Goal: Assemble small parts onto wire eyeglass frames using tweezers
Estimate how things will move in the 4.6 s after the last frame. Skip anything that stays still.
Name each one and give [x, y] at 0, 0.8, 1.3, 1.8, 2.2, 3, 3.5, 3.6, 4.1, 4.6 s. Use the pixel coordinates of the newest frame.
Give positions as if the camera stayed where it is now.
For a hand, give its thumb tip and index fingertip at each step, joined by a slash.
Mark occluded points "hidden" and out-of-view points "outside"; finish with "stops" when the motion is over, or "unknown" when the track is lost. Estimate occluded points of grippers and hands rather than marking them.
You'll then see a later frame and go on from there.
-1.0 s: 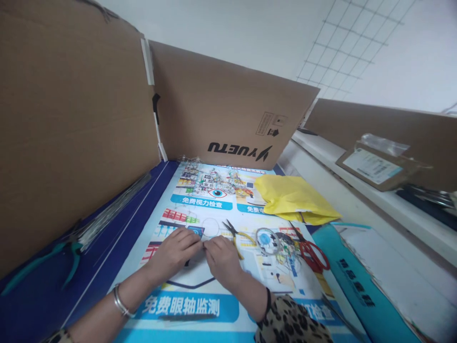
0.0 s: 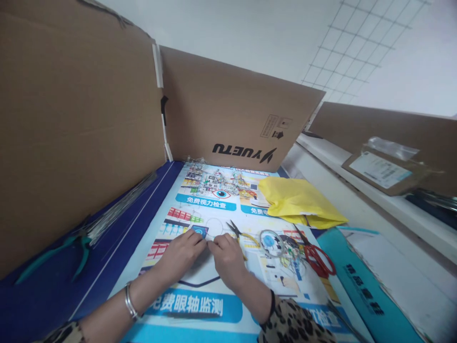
left hand: [201, 249]/[202, 249] [202, 251]/[201, 254] [201, 252]/[200, 255] [202, 253]/[200, 254] [198, 248]/[202, 249] [207, 245]/[204, 245] [207, 242]/[204, 244] [206, 242]/[204, 244] [207, 244]/[203, 246] [206, 243]/[204, 240]
right hand: [214, 245]/[209, 247] [212, 253]/[210, 255] [213, 256]/[209, 255] [216, 252]/[210, 255] [215, 250]/[208, 249] [210, 254]/[208, 245] [209, 250]/[208, 242] stops

